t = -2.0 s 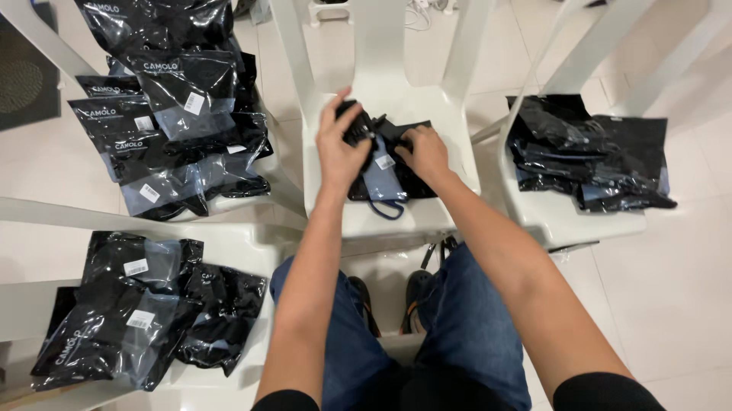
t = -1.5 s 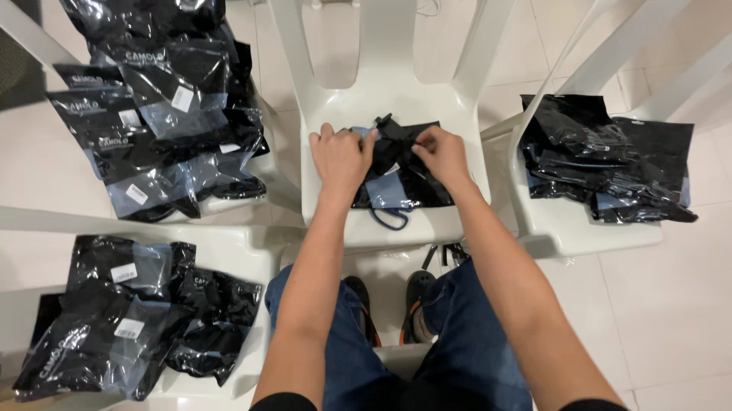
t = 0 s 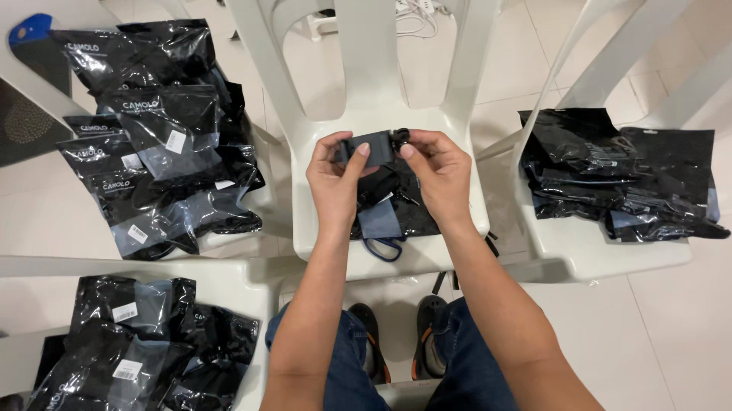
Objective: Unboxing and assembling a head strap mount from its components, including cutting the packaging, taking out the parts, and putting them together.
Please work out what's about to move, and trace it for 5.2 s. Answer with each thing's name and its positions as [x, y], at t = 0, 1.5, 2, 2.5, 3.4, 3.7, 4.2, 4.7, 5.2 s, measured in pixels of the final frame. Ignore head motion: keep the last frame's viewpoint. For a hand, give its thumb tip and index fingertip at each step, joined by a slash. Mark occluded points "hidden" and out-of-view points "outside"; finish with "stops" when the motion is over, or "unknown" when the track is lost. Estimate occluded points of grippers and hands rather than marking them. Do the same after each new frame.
black phone clamp: [367, 150] [363, 161] [381, 170] [373, 176] [375, 179] [364, 173] [367, 168] [361, 167] [369, 171]
small black mount adapter: [400, 139] [395, 166] [419, 165] [407, 159] [414, 180] [397, 181] [402, 167] [396, 168] [409, 170]
left hand: [365, 154]/[351, 141] [362, 167]/[346, 158] [386, 174]/[370, 166] [389, 184]/[382, 186] [396, 193]/[384, 172] [371, 177]/[365, 157] [371, 169]/[369, 154] [369, 167]/[361, 152] [388, 193]/[343, 118]
right hand: [405, 151]/[408, 139] [403, 194]/[401, 164] [418, 166]/[420, 166] [412, 170]/[409, 178] [416, 166]/[416, 175] [397, 201]/[401, 175] [390, 198]/[408, 150] [410, 176]/[396, 168] [407, 181]/[410, 179]

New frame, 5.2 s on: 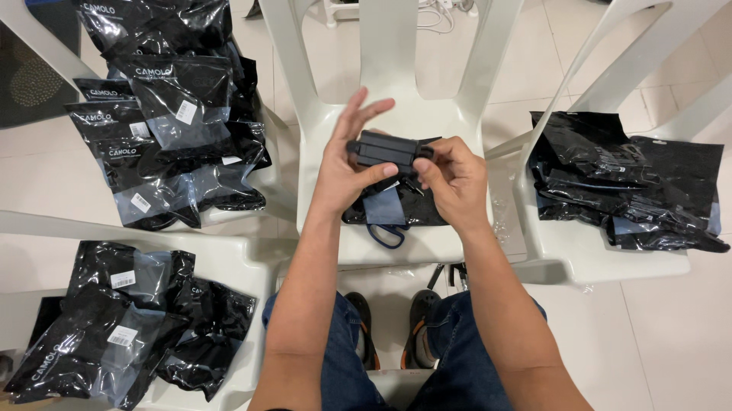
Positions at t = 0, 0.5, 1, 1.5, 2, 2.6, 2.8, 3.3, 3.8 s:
black phone clamp: [384, 152] [381, 140] [390, 139] [387, 142] [387, 144] [388, 174] [382, 179] [383, 190] [377, 195]
small black mount adapter: [424, 154] [408, 166] [423, 164] [421, 169] [421, 160] [422, 172] [417, 182] [419, 188] [409, 194]
left hand: [402, 174]/[364, 96] [394, 151]/[376, 117] [403, 159]/[376, 106] [399, 163]/[369, 103] [402, 160]/[361, 95] [416, 190]/[426, 161] [411, 197]/[425, 174] [415, 203]/[423, 182] [408, 214]/[413, 190]
right hand: [421, 165]/[424, 164] [414, 165]/[415, 162] [419, 170]/[429, 159] [414, 178]/[426, 167] [416, 170]/[423, 160] [421, 179]/[424, 170] [415, 185]/[419, 179] [415, 195]/[420, 184] [405, 200]/[413, 189]

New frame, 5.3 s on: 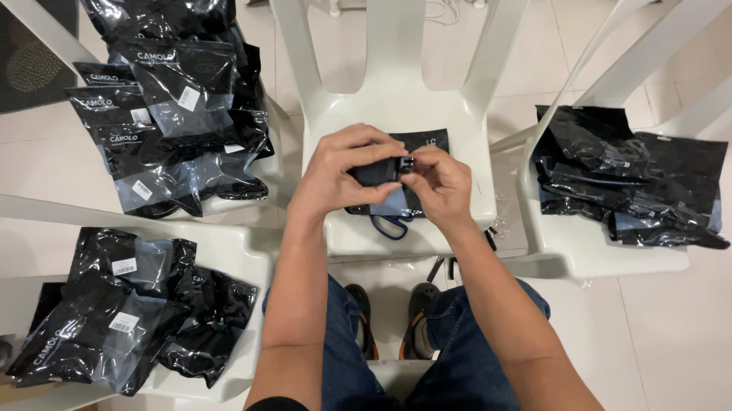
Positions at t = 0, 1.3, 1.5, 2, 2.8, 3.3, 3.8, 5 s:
black phone clamp: [374, 172] [396, 125] [428, 126] [486, 123] [468, 142] [451, 137] [441, 140] [467, 180]
small black mount adapter: [405, 166] [402, 93] [428, 92] [460, 102] [438, 156] hidden hidden [423, 157]
black head strap with mount: hidden [350, 162] [350, 162] [373, 152] [379, 152] [414, 120] [392, 107] [360, 131]
left hand: [404, 187]/[410, 161] [403, 128]/[389, 105] [408, 134]/[417, 113] [405, 164]/[394, 136] [369, 164]/[368, 144] [419, 158]/[423, 134] [409, 126]/[401, 124] [388, 150]/[375, 117]
right hand: [403, 177]/[408, 170] [404, 171]/[419, 124] [409, 165]/[444, 111] [472, 140]/[497, 120] [474, 132]/[467, 126] [425, 141]/[445, 126] [415, 139]/[431, 125] [419, 189]/[479, 175]

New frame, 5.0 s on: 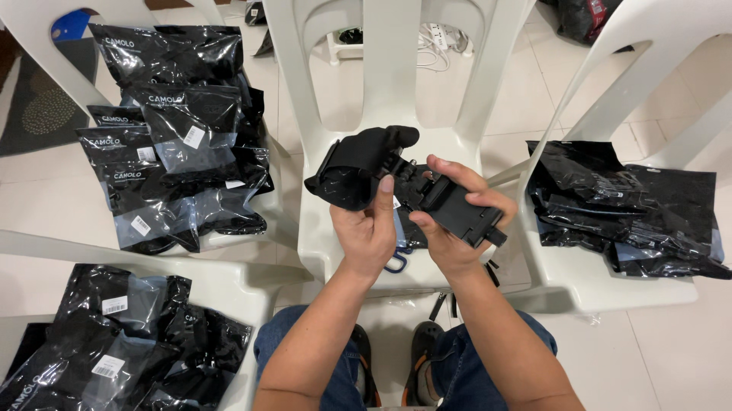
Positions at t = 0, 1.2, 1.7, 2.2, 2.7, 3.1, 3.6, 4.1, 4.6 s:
black phone clamp: [462, 212] [471, 150] [455, 145] [399, 118] [367, 113] [378, 112] [402, 122] [391, 129] [384, 137]
small black mount adapter: [419, 191] [445, 181] [438, 182] [392, 163] [366, 162] [381, 159] [405, 166] hidden hidden
black head strap with mount: [357, 167] [407, 201] [408, 203] [375, 187] [352, 186] [367, 183] [388, 195] [376, 197] [369, 201]
black thumb screw: [412, 209] [412, 209] [412, 209] [412, 209] [413, 191] [425, 172] [421, 183] [406, 190] [390, 197]
left hand: [385, 185]/[371, 153] [430, 231]/[431, 175] [433, 211]/[434, 182] [397, 182]/[390, 163] [378, 178]/[363, 156] [396, 174]/[380, 157] [411, 181]/[400, 171] [385, 172]/[387, 174] [382, 182]/[383, 179]
right hand: [416, 222]/[474, 207] [468, 176]/[466, 140] [459, 169]/[443, 139] [413, 214]/[415, 206] [416, 202]/[414, 190] [432, 186]/[467, 145] [417, 190]/[433, 184] [404, 201]/[431, 206] [394, 214]/[397, 206]

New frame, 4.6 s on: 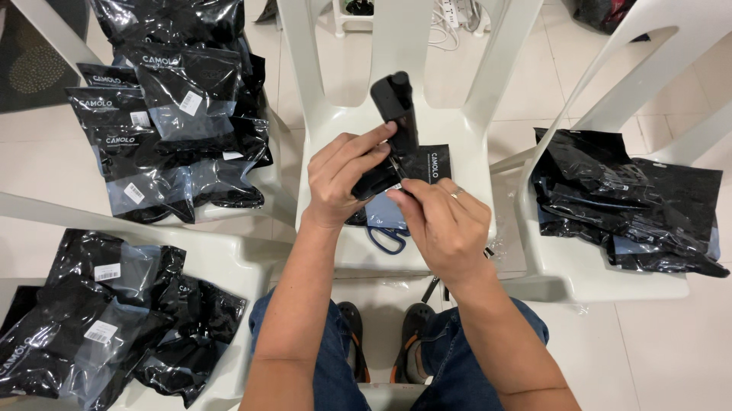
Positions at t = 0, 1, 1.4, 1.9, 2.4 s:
right hand: [400, 194]/[404, 185] [399, 171]/[412, 164] [401, 175]/[412, 167] [399, 176]/[408, 171] [400, 174]/[406, 163]

